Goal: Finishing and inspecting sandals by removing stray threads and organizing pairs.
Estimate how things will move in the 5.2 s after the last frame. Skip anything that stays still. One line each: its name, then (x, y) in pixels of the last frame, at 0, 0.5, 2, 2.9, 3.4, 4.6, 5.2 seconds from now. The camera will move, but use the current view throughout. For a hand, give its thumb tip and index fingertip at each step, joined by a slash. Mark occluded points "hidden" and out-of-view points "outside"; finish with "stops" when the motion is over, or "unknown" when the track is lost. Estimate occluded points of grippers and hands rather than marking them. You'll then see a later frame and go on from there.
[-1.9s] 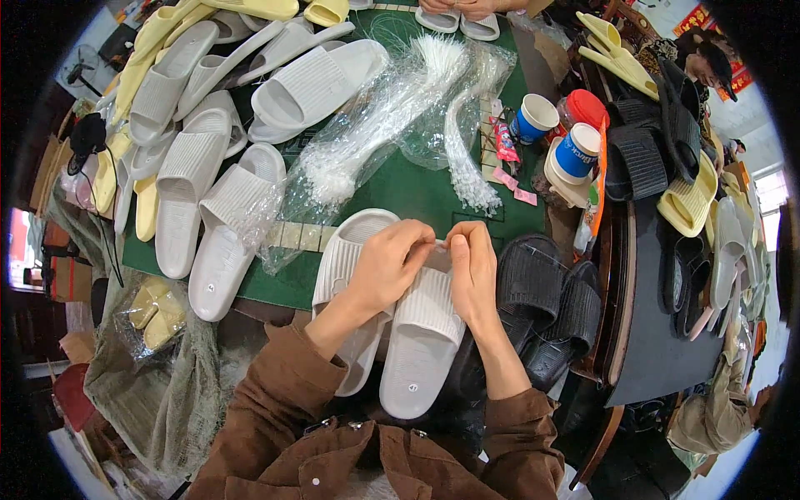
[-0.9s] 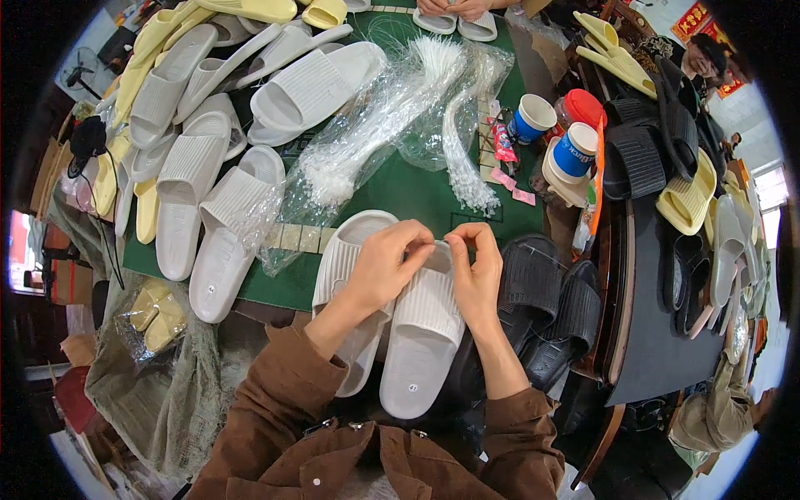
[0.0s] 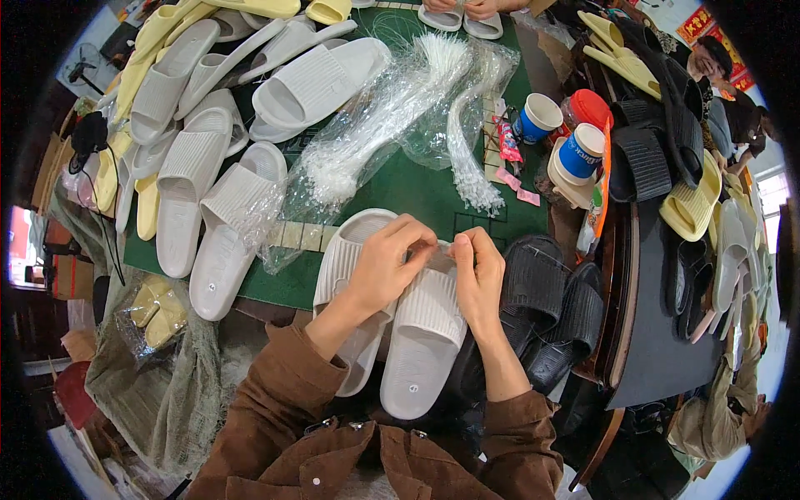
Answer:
right hand: (456, 239)/(457, 247) (458, 236)/(461, 243) (451, 240)/(454, 245) (446, 242)/(450, 236) (443, 246)/(448, 241) (457, 238)/(456, 235) (445, 240)/(447, 234)

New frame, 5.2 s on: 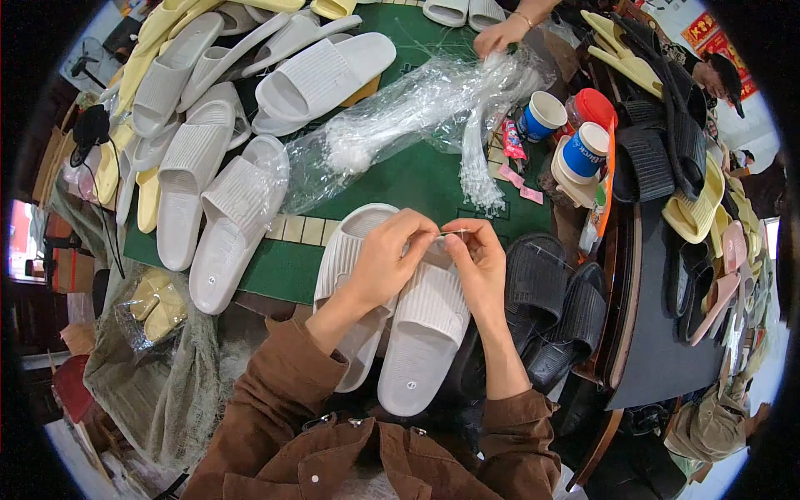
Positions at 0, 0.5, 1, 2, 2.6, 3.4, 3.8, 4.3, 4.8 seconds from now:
light grey slide sandal (left foot): (348, 287) (348, 287) (348, 287) (372, 278) (372, 276) (489, 302) (497, 312) (507, 324) (507, 324)
light grey slide sandal (right foot): (424, 326) (424, 326) (424, 326) (424, 326) (452, 310) (540, 331) (571, 338) (554, 333) (554, 333)
black slide sandal (left foot): (529, 302) (529, 302) (529, 302) (529, 302) (529, 302) (555, 353) (432, 301) (361, 287) (374, 291)
black slide sandal (right foot): (574, 322) (574, 322) (574, 322) (574, 322) (557, 336) (613, 337) (549, 278) (440, 295) (446, 300)
thin clear plastic tie: (445, 234) (438, 227) (437, 224) (439, 197) hidden hidden hidden hidden hidden
left hand: (429, 238)/(430, 233) (413, 219)/(419, 212) (357, 335)/(363, 318) (422, 294)/(406, 279) (410, 293)/(395, 278) (512, 339)/(503, 318) (417, 326)/(418, 307) (353, 290)/(331, 243) (347, 283)/(356, 241)
right hand: (447, 237)/(448, 230) (462, 225)/(457, 223) (467, 212)/(454, 211) (470, 188)/(467, 169) (558, 355)/(568, 344) (557, 379)/(608, 363) (485, 332)/(501, 327) (376, 305)/(404, 297) (415, 309)/(433, 283)

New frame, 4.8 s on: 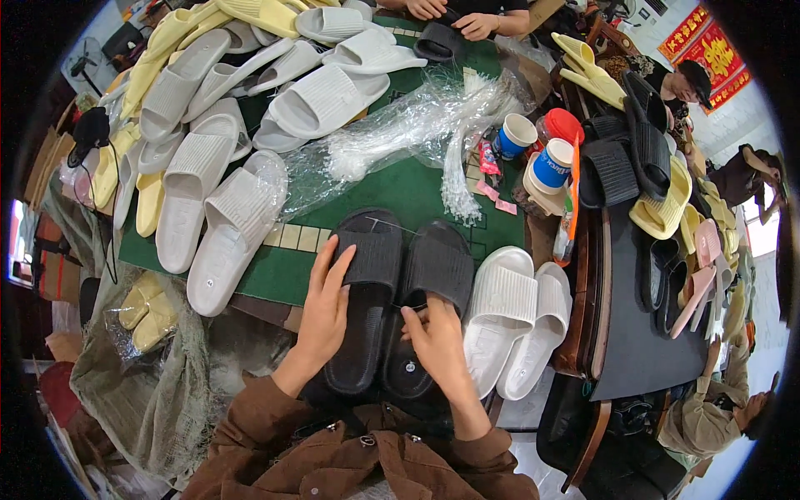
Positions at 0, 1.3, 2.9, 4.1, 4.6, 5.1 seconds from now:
black slide sandal (left foot): (364, 297) (354, 305) (354, 305) (362, 328) (358, 348) (358, 348)
thin clear plastic tie: hidden hidden hidden hidden (398, 294) (417, 279)
small bundle of white plastic ties: (455, 171) (455, 171) (455, 171) (455, 171) (455, 171) (433, 172)
left hand: (340, 287)/(350, 247) (520, 416)/(564, 392) (378, 289)/(388, 254) (389, 254)/(394, 237) (418, 253)/(428, 236) (432, 194)/(421, 163)
right hand: (403, 312)/(419, 288) (466, 417)/(469, 414) (512, 393)/(503, 400) (469, 211)/(479, 198) (386, 330)/(379, 326) (419, 317)/(412, 314)

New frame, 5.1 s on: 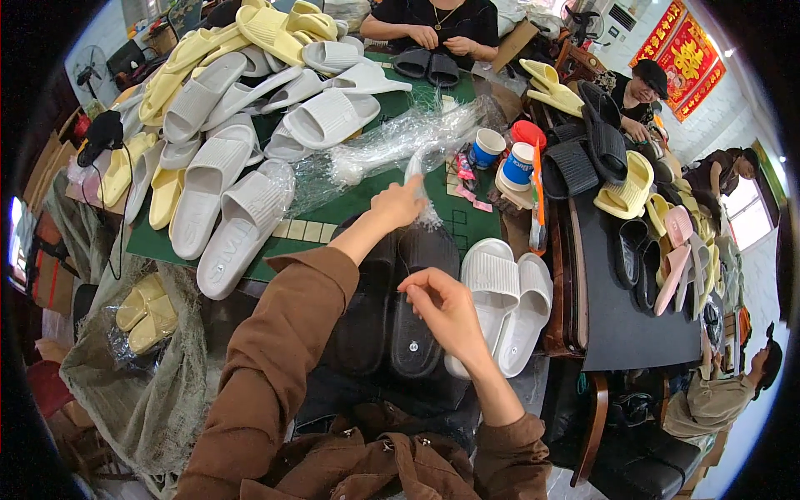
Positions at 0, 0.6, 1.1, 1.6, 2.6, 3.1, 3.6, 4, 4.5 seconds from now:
black slide sandal (left foot): (365, 300) (365, 300) (365, 300) (365, 300) (365, 300) (355, 287) (359, 283) (357, 286) (337, 304)
black slide sandal (right foot): (421, 300) (421, 300) (421, 300) (421, 300) (421, 300) (424, 290) (422, 293) (419, 298) (403, 316)
thin clear plastic tie: (408, 256) (392, 354) (351, 349) (381, 339) (367, 285) (372, 269) (404, 217) (416, 223) (400, 240)
left hand: (417, 201)/(407, 175) (437, 191)/(434, 178) (413, 200)/(420, 196) (332, 347)/(344, 349) (375, 344)/(364, 308) (396, 332)/(359, 280) (411, 293)/(384, 257) (399, 287)/(388, 271) (382, 308)/(367, 302)
right hand: (411, 290)/(404, 289) (403, 470)/(398, 467) (416, 446)/(392, 450) (577, 333)/(571, 329) (429, 318)/(430, 296) (405, 282)/(418, 265) (409, 274)/(408, 276) (405, 280)/(406, 289) (384, 320)/(388, 301)

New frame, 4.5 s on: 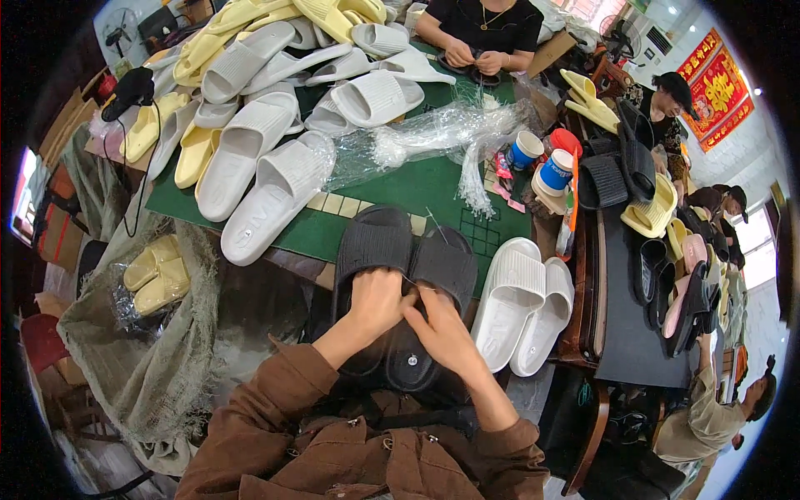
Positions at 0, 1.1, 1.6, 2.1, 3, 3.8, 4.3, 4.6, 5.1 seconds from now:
black slide sandal (left foot): (370, 282) (371, 280) (368, 279) (369, 282) (361, 277) (367, 279) (370, 284) (379, 278) (376, 299)
thin clear plastic tie: (436, 227) (436, 223) (430, 218) (381, 223) (397, 216) (405, 221) (416, 212) (424, 211) (429, 209)
left hand: (409, 293)/(394, 285) (414, 289)/(398, 279) (414, 292)/(397, 279) (424, 307)/(385, 274) (394, 251)/(409, 220) (396, 243)/(402, 213) (393, 276)/(391, 271) (407, 269)/(401, 272) (411, 226)/(414, 219)
right hand: (412, 305)/(418, 287) (426, 242)/(427, 251) (423, 235)/(425, 236) (399, 223)/(393, 218) (406, 217)/(399, 212) (411, 217)/(409, 214) (435, 194)/(426, 196) (446, 185)/(436, 188) (445, 189)/(437, 191)

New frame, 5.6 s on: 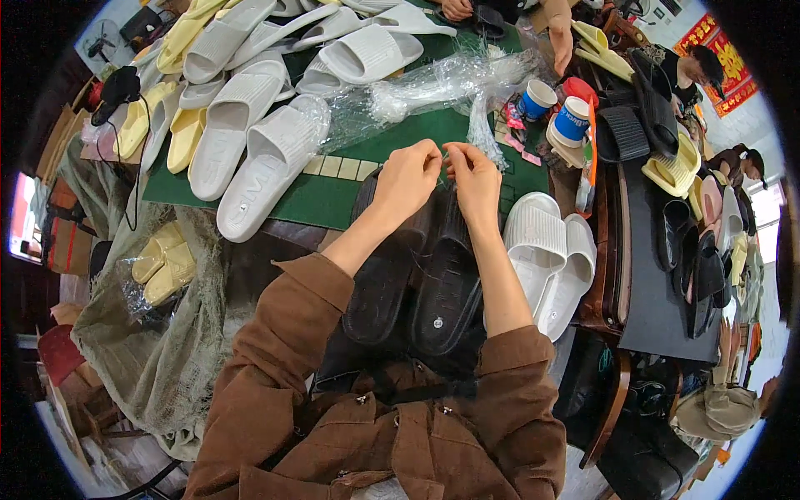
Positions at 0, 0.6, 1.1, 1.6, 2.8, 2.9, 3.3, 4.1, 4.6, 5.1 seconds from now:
left hand: (437, 160)/(433, 161) (437, 157)/(441, 153) (439, 161)/(441, 158) (433, 156)/(433, 156) (435, 149)/(426, 153) (430, 145)/(424, 149) (420, 137)/(418, 144) (428, 148)/(420, 153) (430, 152)/(423, 158) (430, 149)/(427, 153)
right hand: (455, 147)/(448, 147) (446, 152)/(438, 144) (447, 152)/(438, 147) (456, 147)/(445, 144) (442, 160)/(447, 151) (437, 160)/(442, 153) (440, 163)/(440, 160) (437, 162)/(436, 161) (437, 161)/(435, 159) (445, 157)/(443, 157)

